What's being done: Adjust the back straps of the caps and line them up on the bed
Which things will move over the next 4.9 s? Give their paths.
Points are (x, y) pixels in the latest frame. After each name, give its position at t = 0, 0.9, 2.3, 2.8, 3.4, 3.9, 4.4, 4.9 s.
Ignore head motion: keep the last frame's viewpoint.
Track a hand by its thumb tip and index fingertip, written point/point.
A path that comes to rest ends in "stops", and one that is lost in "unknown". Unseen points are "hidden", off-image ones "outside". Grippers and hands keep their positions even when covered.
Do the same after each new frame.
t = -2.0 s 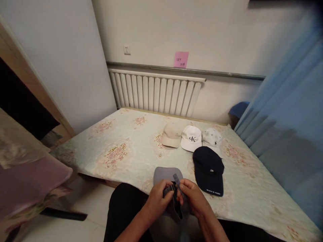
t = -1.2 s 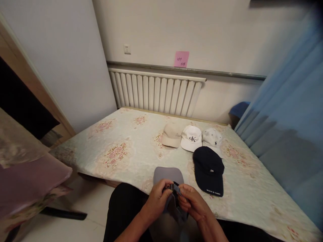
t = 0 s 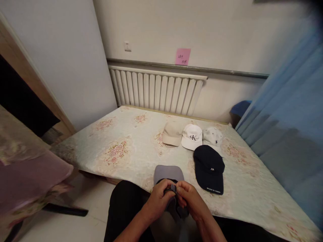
left hand: (173, 192)/(177, 190) (168, 189)/(168, 195) (168, 185)/(164, 185) (167, 186)/(163, 185) (171, 190)/(169, 190) (166, 197)/(168, 196) (164, 199)/(171, 194) (171, 190)/(168, 195)
right hand: (176, 186)/(177, 192) (180, 185)/(180, 185) (180, 206)/(177, 196) (184, 192)/(182, 195) (175, 199)/(172, 192) (176, 197)/(172, 193) (176, 199)/(171, 196) (177, 199)/(172, 195)

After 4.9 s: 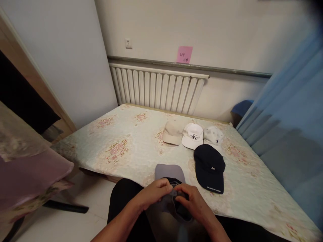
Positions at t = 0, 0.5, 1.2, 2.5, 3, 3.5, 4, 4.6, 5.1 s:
left hand: (172, 188)/(168, 193) (170, 187)/(166, 190) (169, 191)/(167, 192) (167, 189)/(163, 190) (166, 191)/(164, 191) (167, 190)/(164, 191) (166, 190)/(164, 191) (168, 193)/(166, 192) (168, 194)/(166, 194)
right hand: (178, 198)/(173, 194) (185, 203)/(178, 194) (180, 196)/(178, 198) (186, 193)/(187, 199) (186, 191)/(186, 194) (186, 192)/(184, 193) (185, 192)/(184, 192) (175, 196)/(176, 200) (174, 193)/(176, 199)

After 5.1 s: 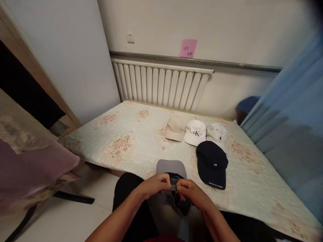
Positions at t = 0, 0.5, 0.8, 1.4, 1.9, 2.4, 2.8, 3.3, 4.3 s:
left hand: (170, 188)/(168, 187) (171, 190)/(168, 188) (173, 185)/(169, 187) (172, 188)/(169, 186) (171, 190)/(175, 190) (176, 192)/(175, 191) (176, 192)/(174, 192) (174, 181)/(174, 191) (176, 186)/(175, 190)

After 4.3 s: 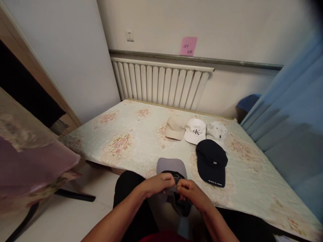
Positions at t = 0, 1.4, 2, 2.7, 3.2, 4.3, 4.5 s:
gray baseball cap: (173, 184) (167, 178) (171, 151) (176, 146) (178, 148) (174, 150) (174, 150)
left hand: (176, 183)/(174, 187) (162, 158)/(162, 159) (170, 177)/(165, 168) (166, 148)/(166, 149) unknown
right hand: (176, 188)/(180, 193) (175, 169)/(175, 175) (185, 145)/(186, 143) (186, 155)/(188, 152) (185, 163)/(185, 160) (188, 162)/(186, 162) (189, 162)/(187, 162)

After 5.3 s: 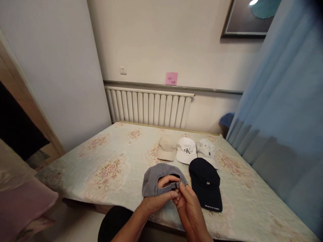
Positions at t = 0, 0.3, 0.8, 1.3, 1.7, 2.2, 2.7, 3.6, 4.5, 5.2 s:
left hand: (179, 193)/(180, 182) (180, 190)/(181, 182) (179, 189)/(179, 182) (178, 190)/(179, 183) (179, 191)/(180, 185) (179, 190)/(179, 186) (175, 189)/(176, 183) (175, 187)/(173, 187) (170, 181)/(171, 184) (169, 195)/(173, 186)
right hand: (180, 183)/(179, 184) (181, 182)/(178, 181) (186, 183)/(187, 185) (184, 183)/(186, 189) (183, 183)/(185, 190) (185, 182)/(188, 189) (185, 182)/(186, 188) (178, 189)/(178, 189) stops

